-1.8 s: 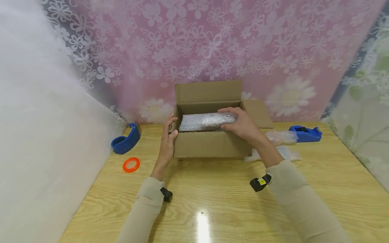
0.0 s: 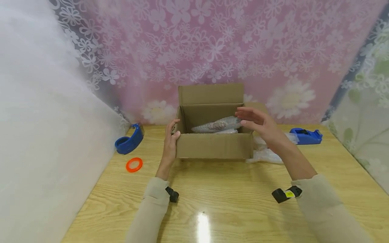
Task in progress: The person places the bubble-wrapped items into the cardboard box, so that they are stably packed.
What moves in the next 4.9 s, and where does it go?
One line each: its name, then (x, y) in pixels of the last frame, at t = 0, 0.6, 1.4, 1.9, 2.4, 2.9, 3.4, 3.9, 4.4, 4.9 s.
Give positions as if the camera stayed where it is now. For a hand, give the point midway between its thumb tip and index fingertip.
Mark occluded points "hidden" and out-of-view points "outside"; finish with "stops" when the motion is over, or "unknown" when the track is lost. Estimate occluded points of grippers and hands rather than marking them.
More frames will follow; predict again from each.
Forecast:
long bubble-wrapped white-blue item: (271, 156) (271, 156) (271, 156) (276, 158) (281, 162) (293, 159) (297, 146) (295, 138) (277, 121) (245, 115)
right hand: (242, 115) (283, 120) (287, 149) (287, 157) (295, 160) (308, 155) (317, 145) (317, 136) (297, 119) (263, 112)

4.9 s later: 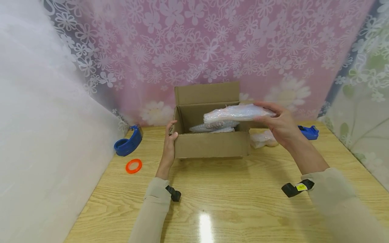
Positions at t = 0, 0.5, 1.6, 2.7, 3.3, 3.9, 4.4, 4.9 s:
long bubble-wrapped white-blue item: (239, 113) (216, 114) (208, 124) (211, 126) stops
right hand: (258, 110) (232, 110) (218, 117) (236, 96) (279, 99) (281, 119) (276, 129) (276, 137)

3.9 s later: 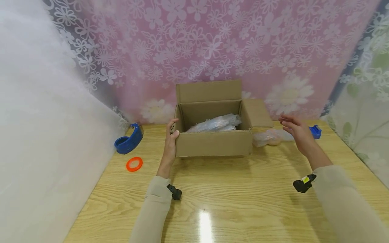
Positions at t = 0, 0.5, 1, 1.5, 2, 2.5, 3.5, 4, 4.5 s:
bubble-wrapped peach-pink item: (274, 137) (274, 137) (271, 142) (269, 143) (275, 147) (286, 141) (275, 109) (243, 112) (221, 115)
right hand: (284, 118) (278, 128) (278, 137) (276, 140) (279, 145) (293, 140) (287, 107) (253, 108) (232, 113)

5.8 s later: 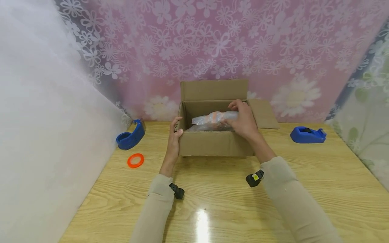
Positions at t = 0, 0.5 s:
bubble-wrapped peach-pink item: (216, 119) (208, 125)
right hand: (230, 115) (223, 123)

